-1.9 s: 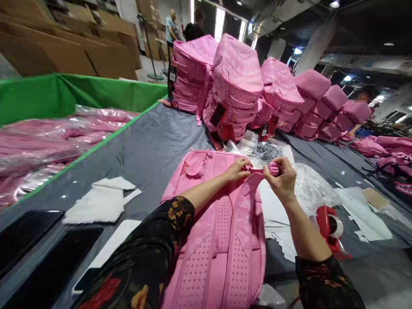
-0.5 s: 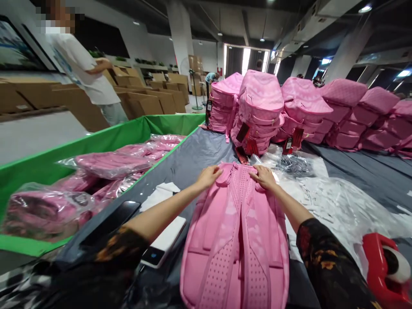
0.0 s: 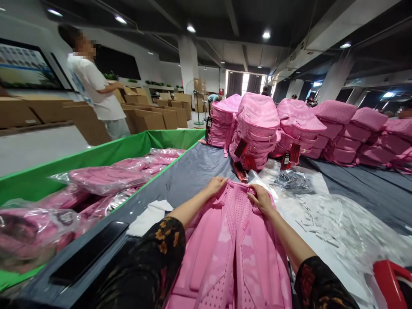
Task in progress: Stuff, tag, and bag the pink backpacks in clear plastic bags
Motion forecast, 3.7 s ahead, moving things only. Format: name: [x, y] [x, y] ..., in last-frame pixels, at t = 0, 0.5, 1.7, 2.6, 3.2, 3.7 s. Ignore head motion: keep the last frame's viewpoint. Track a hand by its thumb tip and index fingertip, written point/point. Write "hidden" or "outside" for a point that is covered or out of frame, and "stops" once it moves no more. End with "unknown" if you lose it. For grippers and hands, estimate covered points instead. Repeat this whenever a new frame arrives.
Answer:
pink backpack: [233, 249] [230, 294] [238, 264] [233, 257] [234, 244] [235, 247]
left hand: [227, 181]/[226, 187] [227, 216]/[225, 214] [249, 224]/[248, 208] [242, 214]/[242, 207] [247, 276]/[244, 272] [245, 264]/[248, 262]
right hand: [249, 193]/[247, 188] [249, 214]/[246, 209] [255, 199]/[254, 192] [222, 198]/[219, 191] [230, 242]/[228, 232] outside

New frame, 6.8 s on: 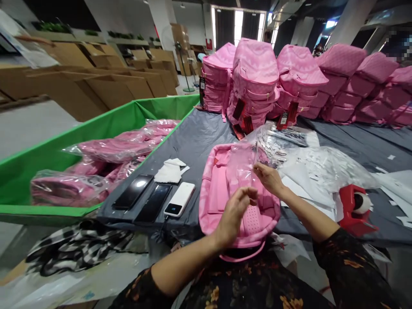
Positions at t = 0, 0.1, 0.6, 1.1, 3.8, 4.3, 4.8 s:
clear plastic bag: [250, 163] [249, 165] [249, 165] [240, 163] [240, 215] [237, 192] [234, 171]
left hand: [245, 196]/[251, 193] [247, 177]/[251, 184] [249, 176]/[241, 185] [239, 179]/[234, 165] [185, 285]/[192, 269] unknown
right hand: [254, 168]/[252, 170] [254, 175]/[253, 176] [246, 184]/[251, 187] unknown

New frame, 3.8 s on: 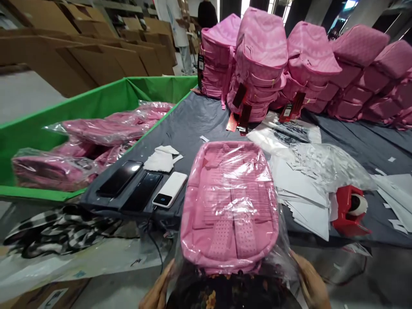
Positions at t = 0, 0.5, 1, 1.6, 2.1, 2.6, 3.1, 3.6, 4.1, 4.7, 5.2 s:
clear plastic bag: [232, 210] [230, 187] [229, 165] [227, 165] [227, 165] [228, 167] [228, 170] [228, 166] [230, 169] [231, 176] [229, 172]

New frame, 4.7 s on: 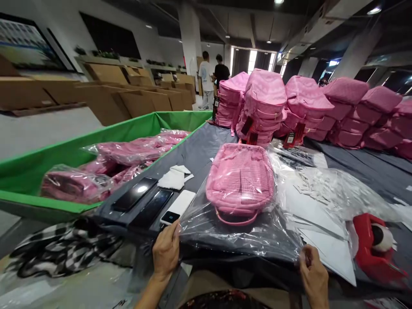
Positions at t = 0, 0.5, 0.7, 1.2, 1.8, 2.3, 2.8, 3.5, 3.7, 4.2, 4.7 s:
clear plastic bag: [239, 197] [238, 192] [240, 192] [237, 191] [241, 193] [240, 192] [239, 189] [241, 188] [241, 187] [236, 185] [233, 184]
left hand: [177, 232]/[182, 221] [177, 236]/[167, 260] [178, 239]/[164, 266] [180, 237]/[180, 241] [175, 238]/[181, 230] [181, 239]/[191, 232] [188, 209]/[189, 206] [233, 213]/[231, 216] [235, 207]/[230, 213] [235, 208]/[228, 217] [234, 210]/[227, 219]
right hand: [304, 250]/[307, 253] [308, 252]/[323, 271] [306, 260]/[320, 275] [305, 244]/[308, 259] [308, 242]/[311, 243] [316, 249]/[311, 250] [303, 212]/[301, 217] [308, 214]/[304, 218] [307, 213]/[303, 218] [341, 231]/[342, 235] [388, 247]/[394, 267]

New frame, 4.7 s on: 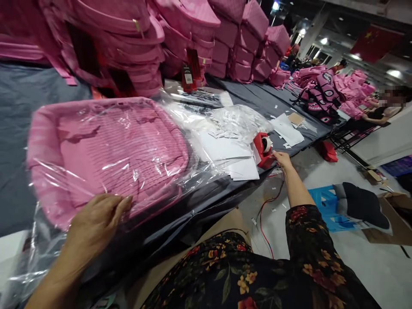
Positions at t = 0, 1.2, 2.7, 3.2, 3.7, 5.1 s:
clear plastic bag: [112, 165] [109, 165] [123, 163] hidden hidden [114, 154]
left hand: [130, 199]/[125, 215] [132, 192]/[129, 207] [83, 220]/[87, 224] unknown
right hand: [269, 148]/[271, 157] [159, 194]/[171, 184] [274, 148]/[280, 157] [270, 149]/[271, 154] unknown

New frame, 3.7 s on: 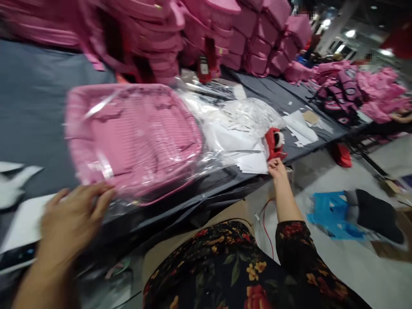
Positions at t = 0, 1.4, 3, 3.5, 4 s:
stack of pink backpacks: [135, 33] hidden outside outside outside

